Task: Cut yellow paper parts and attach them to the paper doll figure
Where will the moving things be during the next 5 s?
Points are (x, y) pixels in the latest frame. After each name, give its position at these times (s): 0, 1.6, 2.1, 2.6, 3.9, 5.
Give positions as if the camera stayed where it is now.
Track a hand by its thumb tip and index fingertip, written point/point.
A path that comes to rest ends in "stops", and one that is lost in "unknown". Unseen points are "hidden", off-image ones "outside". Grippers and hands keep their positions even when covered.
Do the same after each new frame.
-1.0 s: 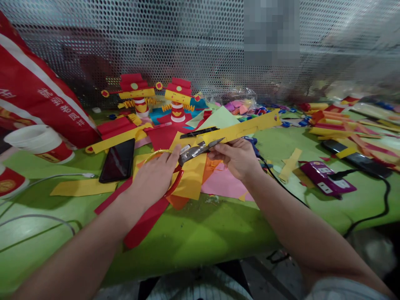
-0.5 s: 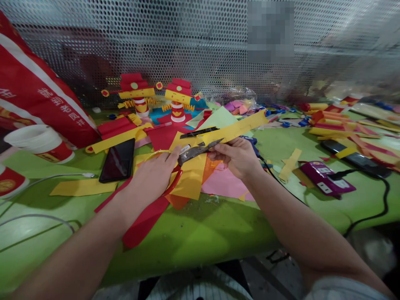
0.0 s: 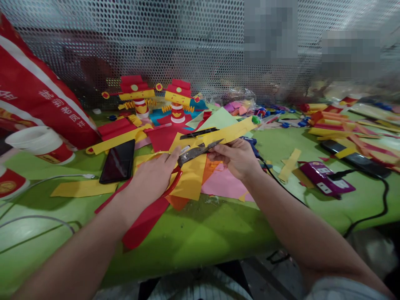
yellow paper strip: (225, 134) (234, 142) (234, 143) (237, 140) stops
left hand: (164, 169)/(178, 148) (174, 174)/(185, 152) unknown
right hand: (212, 148)/(213, 145) (221, 143)/(216, 143) (222, 143)/(212, 139) (225, 141)/(218, 138) (227, 137)/(226, 142) (218, 141)/(215, 142)

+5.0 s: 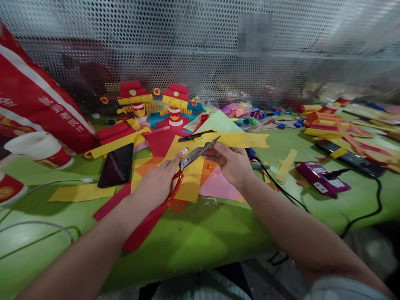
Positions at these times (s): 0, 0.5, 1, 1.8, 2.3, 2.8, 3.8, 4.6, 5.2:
yellow paper strip: (234, 140) (233, 138) (232, 138) (230, 138) (231, 136) (229, 136) (227, 134) (231, 132) (230, 132)
left hand: (169, 174)/(181, 155) (167, 172)/(178, 154) (166, 172)/(178, 153) (162, 169)/(176, 151) stops
right hand: (214, 144)/(211, 145) (211, 144)/(210, 147) (208, 147)/(207, 151) (209, 152)/(209, 155) (207, 157)/(208, 156) (208, 159)/(207, 154) (208, 157)/(204, 149) (207, 156)/(202, 141) (210, 151)/(207, 151)

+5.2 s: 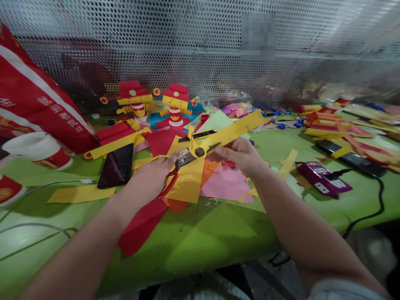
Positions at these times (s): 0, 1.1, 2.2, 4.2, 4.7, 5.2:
yellow paper strip: (231, 133) (238, 133) (240, 131) (216, 132) (208, 140) (207, 148)
left hand: (161, 172)/(177, 154) (160, 172)/(177, 154) (162, 172)/(176, 158) (176, 176)/(186, 167) unknown
right hand: (212, 151)/(208, 151) (216, 147)/(212, 150) (215, 147)/(212, 150) (212, 144)/(215, 151) (211, 153)/(213, 158) (212, 158)/(214, 163)

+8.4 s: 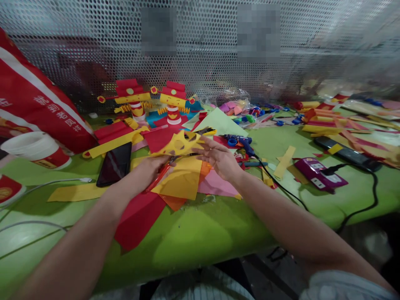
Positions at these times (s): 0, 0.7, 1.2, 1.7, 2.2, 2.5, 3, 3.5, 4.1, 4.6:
red-handled scissors: (170, 163) (166, 150) (146, 146) (163, 152) (182, 163) (183, 165) stops
yellow paper strip: (188, 143) (197, 141) (184, 150) (195, 152) (225, 133) (227, 131) (219, 138) (213, 141) stops
left hand: (171, 168)/(176, 163) (179, 156)/(179, 148) (171, 155)/(164, 139) (182, 164)/(176, 144) (181, 178)/(186, 165) (178, 179)/(184, 165) (180, 181)/(188, 166) (181, 181)/(189, 165) (180, 180)/(187, 160) (179, 178)/(187, 160)
right hand: (203, 154)/(198, 141) (188, 180)/(199, 131) (191, 180)/(176, 182) (187, 166)/(188, 163) (220, 131)/(214, 136) (225, 130)/(216, 136) (214, 139)/(206, 139) (209, 145)/(199, 147) stops

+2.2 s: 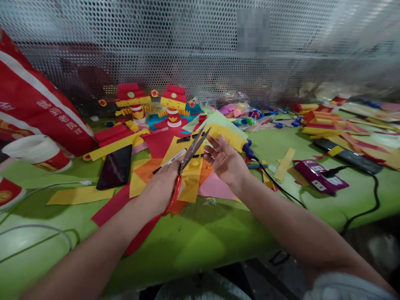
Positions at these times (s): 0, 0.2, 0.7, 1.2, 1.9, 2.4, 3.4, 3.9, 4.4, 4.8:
yellow paper strip: (225, 136) (227, 134) (218, 141) (212, 144) (213, 145) (213, 145) (214, 145) (213, 143) (213, 141) (211, 141)
left hand: (182, 180)/(186, 168) (178, 182)/(184, 168) (180, 183)/(188, 168) (181, 184)/(190, 168) (180, 183)/(187, 163) (179, 181)/(187, 163) (172, 175)/(180, 160) (168, 172)/(176, 158) (165, 171)/(175, 159) (164, 172)/(173, 159)
right hand: (220, 134)/(213, 139) (224, 133)/(216, 139) (214, 142)/(206, 142) (209, 148)/(199, 149) (209, 148)/(201, 148) (208, 149)/(199, 148) (208, 149)/(203, 148) (208, 147)/(204, 149) stops

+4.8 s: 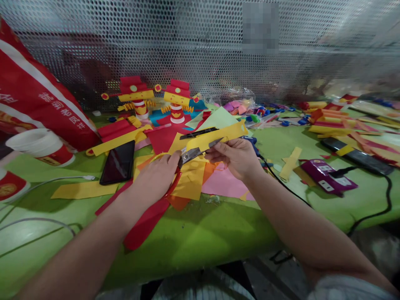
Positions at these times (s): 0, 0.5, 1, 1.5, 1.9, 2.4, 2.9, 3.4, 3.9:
right hand: (213, 144)/(211, 148) (215, 144)/(211, 146) (213, 146)/(208, 148) (212, 147)/(207, 148) (211, 147)/(206, 149) (212, 147)/(206, 148) (209, 149)/(206, 151) stops

